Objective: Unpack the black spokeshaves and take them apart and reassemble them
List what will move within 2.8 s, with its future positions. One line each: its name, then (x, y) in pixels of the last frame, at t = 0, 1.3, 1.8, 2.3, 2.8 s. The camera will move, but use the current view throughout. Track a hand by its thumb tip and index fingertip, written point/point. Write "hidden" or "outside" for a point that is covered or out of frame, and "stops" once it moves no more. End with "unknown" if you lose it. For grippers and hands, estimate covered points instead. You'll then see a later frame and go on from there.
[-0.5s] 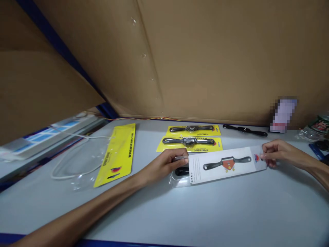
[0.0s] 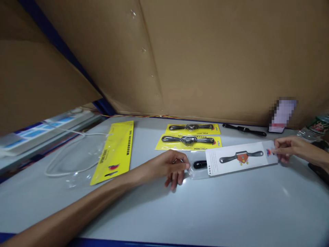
yellow and white backing card: (242, 158) (224, 159) (226, 161) (222, 158) (218, 155)
left hand: (194, 169)/(186, 172) (194, 163)/(185, 167) (196, 163)/(185, 164) (189, 156)/(181, 164) (190, 161)/(185, 159)
right hand: (270, 152)/(279, 155) (250, 151)/(263, 159) (251, 155)/(265, 159) (248, 153)/(260, 161) (242, 155)/(252, 161)

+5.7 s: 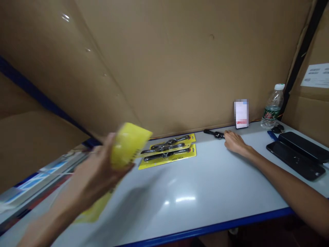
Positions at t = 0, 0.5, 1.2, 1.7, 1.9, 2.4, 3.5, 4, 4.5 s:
yellow and white backing card: (121, 156) (202, 171) (195, 171) (192, 170) (192, 170) (192, 170) (192, 170) (192, 170) (203, 166)
black spokeshave: (219, 135) (220, 135) (209, 127) (191, 157) (188, 154) (171, 174) (176, 173) (181, 176) (182, 180)
clear plastic blister shell: (114, 161) (187, 174) (177, 177) (178, 182) (170, 185) (169, 189) (173, 182) (181, 181) (183, 185)
left hand: (135, 158)/(122, 133) (196, 179)/(202, 155) (186, 181)/(183, 161) (174, 181)/(186, 171) (182, 187)/(193, 175) (160, 201)/(161, 158) (172, 194)/(176, 156) (178, 189)/(183, 162) (174, 189)/(184, 176)
right hand: (229, 141)/(225, 137) (229, 139)/(227, 136) (215, 134)/(220, 134) (202, 158)/(205, 161) (200, 155)/(194, 156) (189, 174)/(180, 169) (192, 173)/(189, 173) (200, 153)/(199, 155) (202, 160)/(205, 161)

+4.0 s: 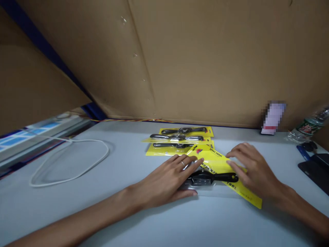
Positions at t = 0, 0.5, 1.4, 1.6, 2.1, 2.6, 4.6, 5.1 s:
yellow and white backing card: (218, 166) (224, 171) (263, 133) (265, 132) (263, 135) (268, 133) (271, 149) (257, 141)
black spokeshave: (203, 178) (203, 183) (191, 172) (192, 172) (192, 173) (192, 172) (190, 170) (189, 170)
clear plastic blister shell: (203, 186) (204, 191) (193, 176) (193, 176) (194, 177) (194, 176) (192, 175) (191, 174)
left hand: (197, 194)/(204, 162) (191, 192)/(205, 180) (188, 184)/(192, 155) (188, 184)/(190, 156) (189, 184)/(191, 156) (188, 183)/(192, 155) (185, 182)/(189, 156) (182, 182)/(190, 156)
right hand: (233, 158)/(229, 159) (223, 163)/(224, 163) (263, 134)/(261, 133) (266, 134)/(265, 126) (267, 135)/(264, 127) (273, 129)/(269, 127) (276, 134)/(267, 139) (284, 125)/(278, 132)

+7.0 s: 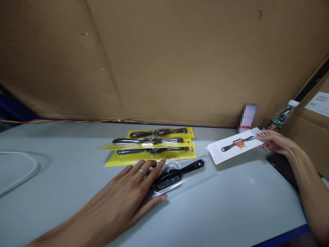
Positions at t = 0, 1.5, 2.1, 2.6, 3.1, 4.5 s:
yellow and white backing card: hidden (233, 149) (226, 153) (207, 162) hidden (206, 162)
black spokeshave: (168, 179) (168, 178) (168, 180) (159, 187) (163, 181) hidden
clear plastic blister shell: (170, 184) (171, 183) (171, 185) (159, 192) (165, 190) (155, 184)
left hand: (163, 194)/(167, 163) (164, 193)/(166, 162) (165, 195)/(167, 163) (167, 194)/(169, 163) (166, 200)/(168, 157) (164, 191)/(164, 163)

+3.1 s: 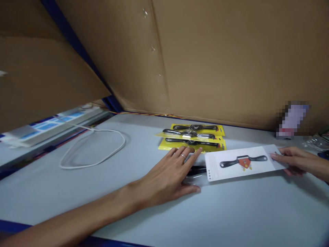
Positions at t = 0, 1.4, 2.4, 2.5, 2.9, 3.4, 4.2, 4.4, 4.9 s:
yellow and white backing card: hidden (236, 162) (230, 162) (228, 161) (225, 159) (225, 160) (223, 168) stops
black spokeshave: (198, 170) hidden hidden hidden hidden hidden (221, 162) (221, 165) (222, 165)
clear plastic blister shell: (199, 178) (193, 171) hidden hidden hidden hidden (221, 164) (221, 167) (221, 168)
left hand: (200, 188)/(203, 150) (199, 179)/(199, 155) (198, 160)/(188, 169) (197, 159)/(188, 168) (197, 157)/(186, 165) (198, 158)/(187, 160) (183, 179)/(188, 181) (184, 172)/(191, 177) (191, 171)/(206, 162)

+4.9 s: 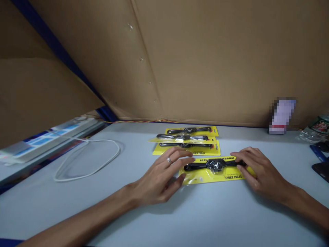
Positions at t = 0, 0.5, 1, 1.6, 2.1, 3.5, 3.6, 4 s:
yellow and white backing card: (182, 141) (182, 141) (182, 141) (190, 142) (199, 142) (191, 143) (189, 140) (157, 122)
black spokeshave: (182, 137) (182, 137) (182, 137) (187, 138) (195, 139) (190, 140) (186, 136) (154, 120)
clear plastic blister shell: (183, 138) (183, 138) (183, 138) (187, 139) (196, 140) (191, 141) (187, 137) (155, 121)
left hand: (183, 173)/(197, 163) (187, 175)/(200, 162) (182, 164)/(192, 158) (165, 145)/(172, 135) (177, 149)/(180, 140) (168, 143)/(177, 137) (161, 139)/(171, 133) (133, 128)/(140, 122)
right hand: (240, 166)/(229, 159) (235, 170)/(231, 171) (236, 171)/(229, 161) (234, 175)/(229, 163) (240, 170)/(232, 152) (240, 172)/(234, 171) (240, 172)/(234, 170) (242, 170)/(227, 158)

